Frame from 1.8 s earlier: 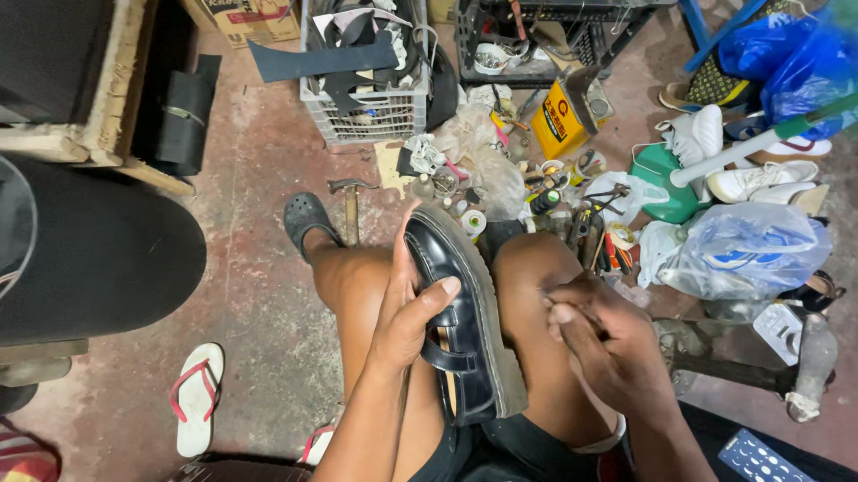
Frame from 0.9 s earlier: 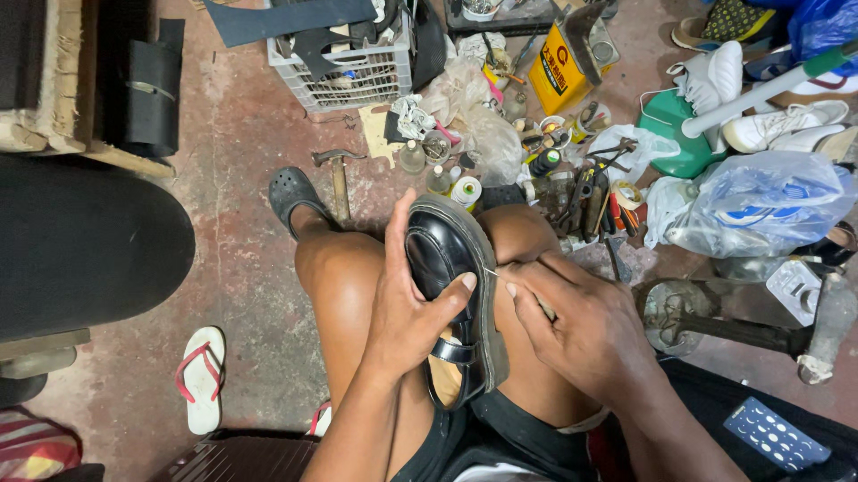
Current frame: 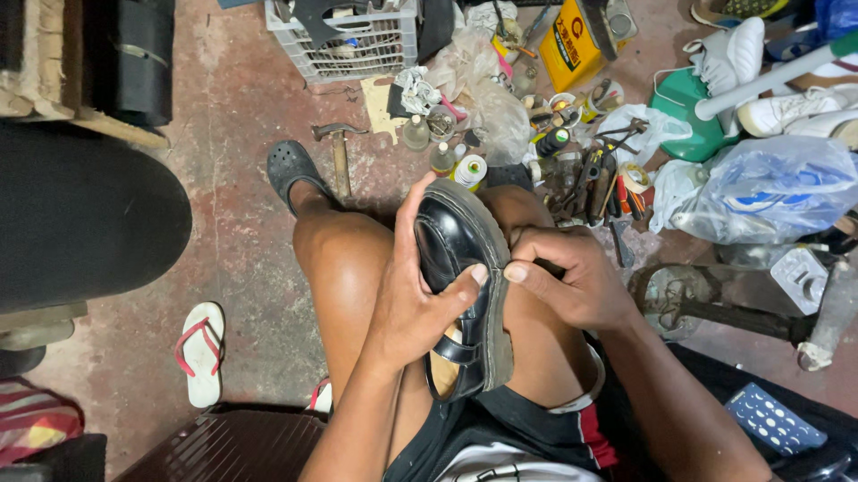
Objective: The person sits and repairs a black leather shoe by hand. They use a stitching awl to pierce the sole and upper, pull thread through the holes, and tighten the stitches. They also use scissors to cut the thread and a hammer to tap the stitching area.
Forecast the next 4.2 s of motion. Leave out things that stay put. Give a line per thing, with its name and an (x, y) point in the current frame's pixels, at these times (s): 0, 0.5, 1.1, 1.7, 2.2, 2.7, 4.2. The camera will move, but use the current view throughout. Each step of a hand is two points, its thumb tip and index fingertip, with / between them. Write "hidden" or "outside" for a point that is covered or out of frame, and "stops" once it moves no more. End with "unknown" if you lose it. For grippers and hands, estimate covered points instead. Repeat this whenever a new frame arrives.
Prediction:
black leather strap shoe: (465, 288) (459, 305) (475, 293) (502, 217) (482, 195) (474, 234) (494, 267)
wooden-handled stitching awl: (543, 269) (541, 287) (659, 244) hidden hidden hidden hidden
left hand: (479, 277)/(430, 179) (491, 304)/(409, 189) (500, 297)/(419, 186) (518, 215)/(447, 117) (494, 178)/(430, 118) (481, 210)/(430, 140) (501, 242)/(460, 161)
right hand: (512, 269)/(524, 278) (506, 285)/(518, 295) (622, 238)/(624, 238) (589, 208)/(596, 196) (559, 177)/(563, 181) (567, 183)/(569, 190) (562, 218)/(564, 211)

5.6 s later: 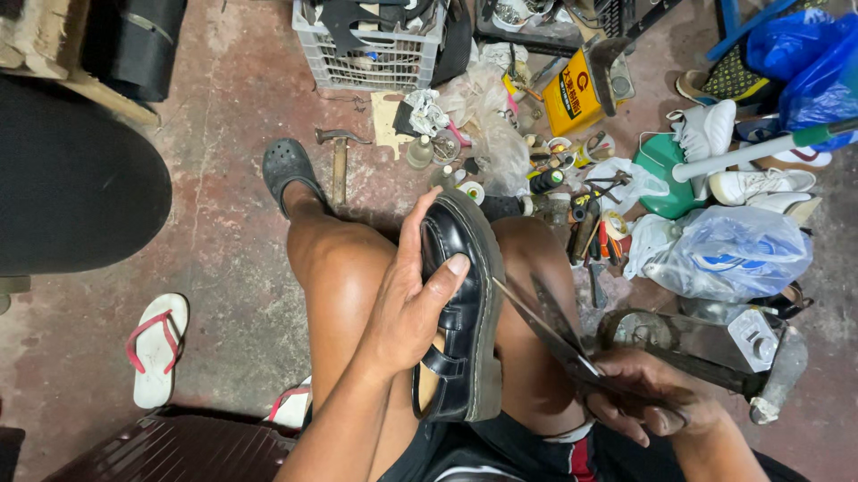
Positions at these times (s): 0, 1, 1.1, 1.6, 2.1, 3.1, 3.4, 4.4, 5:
black leather strap shoe: (463, 305) (481, 299) (482, 298) (490, 316) (472, 325) (485, 294) (485, 239) (530, 254) (488, 319)
wooden-handled stitching awl: hidden hidden hidden hidden hidden (568, 297) (568, 297) hidden (678, 241)
large metal scissors: (579, 359) (559, 350) (558, 349) (556, 361) (585, 369) (617, 240) (624, 230) (593, 257) (593, 257)
left hand: (460, 262)/(436, 190) (463, 238)/(453, 188) (468, 240)/(456, 187) (480, 252)/(472, 199) (441, 261)/(447, 204) (473, 241)/(447, 194) (476, 192)/(449, 164) (528, 224)/(494, 171) (505, 299)/(481, 215)
right hand: (665, 421)/(584, 394) (571, 394)/(577, 381) (575, 403)/(593, 389) (571, 411)/(571, 395) (654, 431)/(622, 424) (606, 248)/(605, 263) (604, 243)/(615, 253) (546, 279)/(563, 274) (675, 248)/(658, 234)

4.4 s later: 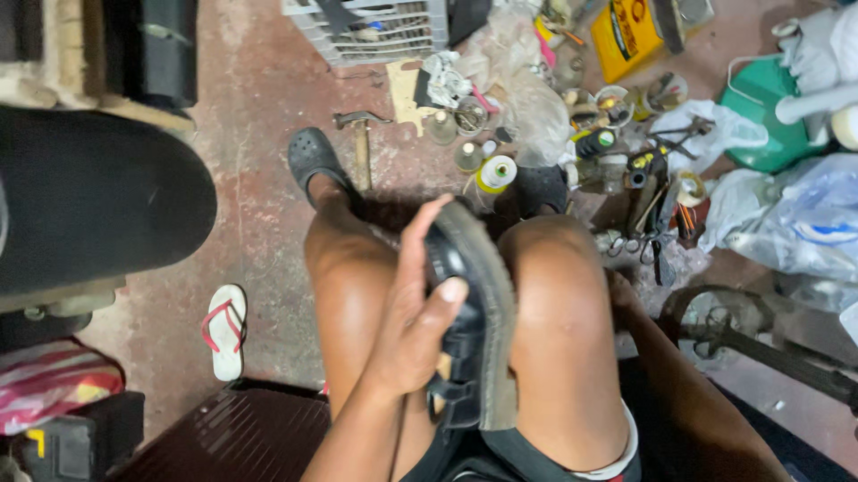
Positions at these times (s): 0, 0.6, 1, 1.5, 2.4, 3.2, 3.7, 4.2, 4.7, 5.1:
black leather strap shoe: (475, 315) (424, 391) (415, 412) (422, 410) (444, 420) (443, 419) (440, 421) (444, 419) (443, 424) (444, 427)
wooden-handled stitching awl: hidden (743, 229) (732, 305) (620, 383) (559, 396) (555, 361) (570, 381) (566, 391) (567, 340) (575, 347)
left hand: (460, 288)/(442, 203) (420, 390)/(418, 268) (400, 404)/(410, 276) (416, 375)/(419, 278) (437, 391)/(418, 291) (424, 389)/(420, 290) (430, 393)/(419, 296) (437, 393)/(420, 291) (436, 403)/(419, 295) (444, 411)/(423, 300)
right hand: (582, 264)/(605, 257) (725, 251)/(704, 231) (695, 328)/(683, 315) (519, 427)/(511, 397) (513, 467)/(495, 435) (496, 415)/(524, 408) (513, 433)/(498, 408) (518, 435)/(494, 410) (499, 393)/(517, 397) (509, 398)/(523, 411)

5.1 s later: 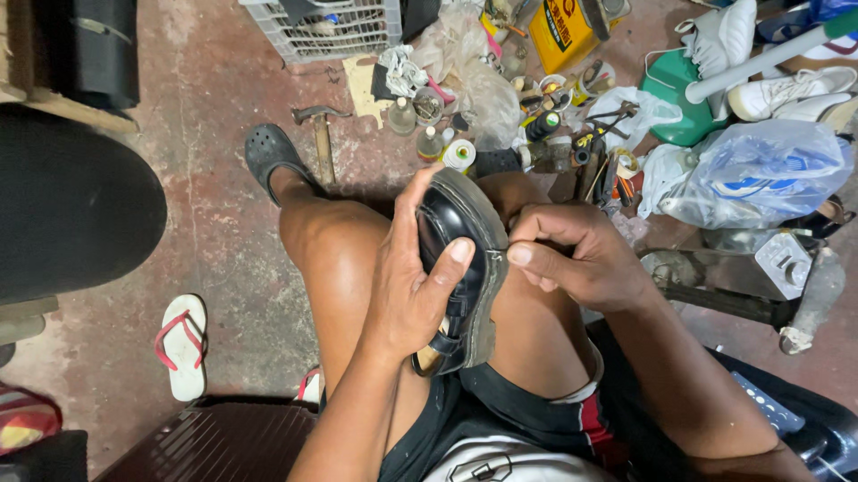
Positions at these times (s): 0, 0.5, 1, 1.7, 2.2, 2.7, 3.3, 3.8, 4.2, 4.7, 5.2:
black leather strap shoe: (461, 272) (465, 277) (467, 280) (469, 282) (472, 279) (470, 289) (472, 283) (474, 283) (475, 290) stops
wooden-handled stitching awl: (552, 249) (586, 243) (562, 293) (555, 249) (676, 233) (573, 284) (563, 289) (556, 268) (564, 278) (575, 293) (568, 264)
left hand: (464, 244)/(430, 171) (467, 242)/(437, 166) (470, 252)/(430, 176) (466, 251)/(443, 179) (469, 242)/(441, 178) (471, 263)/(437, 188) (478, 259)/(441, 183) (478, 263)/(447, 187) (481, 263)/(446, 183) (486, 272)/(447, 190) (493, 278)/(454, 193)
right hand: (512, 254)/(524, 268) (555, 223)/(552, 208) (530, 275)/(510, 246) (512, 255)/(528, 262) (632, 244)/(615, 244) (535, 269)/(528, 247) (540, 280)/(532, 258) (528, 267)/(538, 264) (629, 204)/(616, 205) (538, 274)/(530, 253) (533, 267)/(536, 258)

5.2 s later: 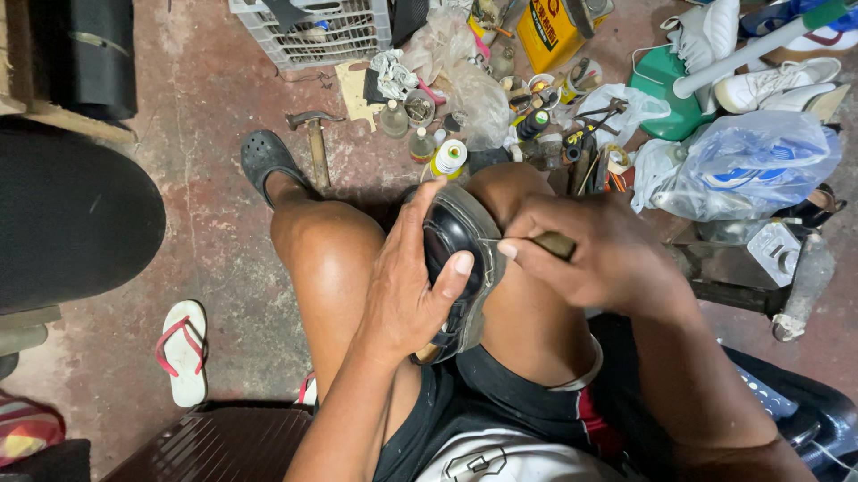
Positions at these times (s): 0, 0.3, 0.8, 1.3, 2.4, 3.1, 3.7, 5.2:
black leather strap shoe: (461, 272) (459, 268) (470, 258) (467, 264) (471, 261) (481, 258) (485, 258) (505, 256)
wooden-handled stitching awl: (547, 244) (538, 246) (568, 262) (568, 269) (565, 250) (587, 284) (586, 296) (557, 205)
left hand: (472, 257)/(435, 179) (492, 274)/(429, 179) (507, 305)/(451, 185) (498, 300)/(441, 188) (505, 303)/(456, 189) (514, 294)/(454, 188) (517, 292)/(459, 189) (554, 290)/(558, 242)
right hand: (513, 249)/(517, 240) (504, 248)/(515, 244) (533, 257)/(535, 256) (530, 276)/(523, 257) (524, 267)/(535, 277) (539, 282)/(534, 260) (547, 284)/(542, 268) (567, 163)/(557, 170)

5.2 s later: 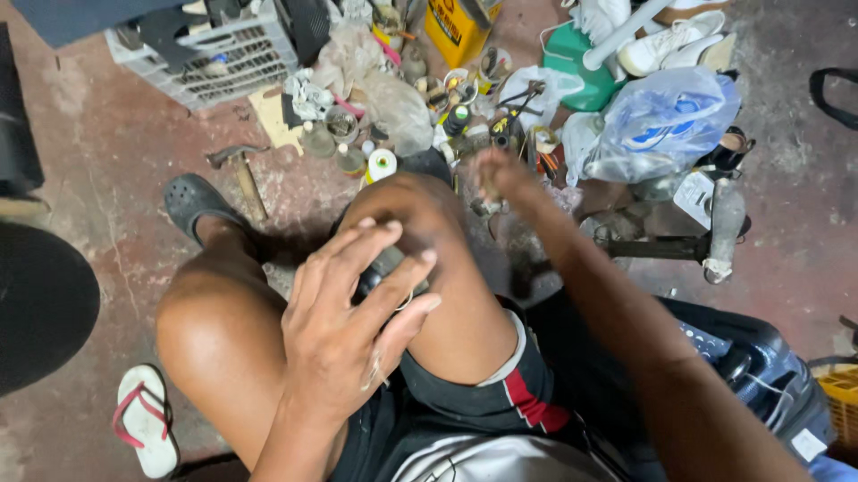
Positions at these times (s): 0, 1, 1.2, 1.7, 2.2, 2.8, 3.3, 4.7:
black leather strap shoe: (391, 274) (308, 178) (292, 159) (292, 159) (258, 89) (246, 111) (149, 67) (372, 302)
wooden-handled stitching awl: (491, 195) hidden hidden (443, 281) (443, 281) (443, 281) hidden hidden
large metal scissors: hidden (524, 164) (522, 171) hidden hidden hidden (563, 89) (463, 208)
left hand: (430, 303)/(420, 257) (221, 304)/(276, 320) (206, 275)/(224, 267) (151, 78)/(147, 72) (250, 96)/(242, 85) (254, 105)/(236, 103) (164, 55)/(172, 82) (444, 395)/(427, 387)
right hand: (477, 158)/(470, 166) (502, 179)/(512, 174) (503, 175)/(503, 177) (490, 180)/(487, 187) (443, 158)/(439, 169) (437, 143)/(424, 157) (555, 131)/(518, 131) (459, 292)/(409, 250)

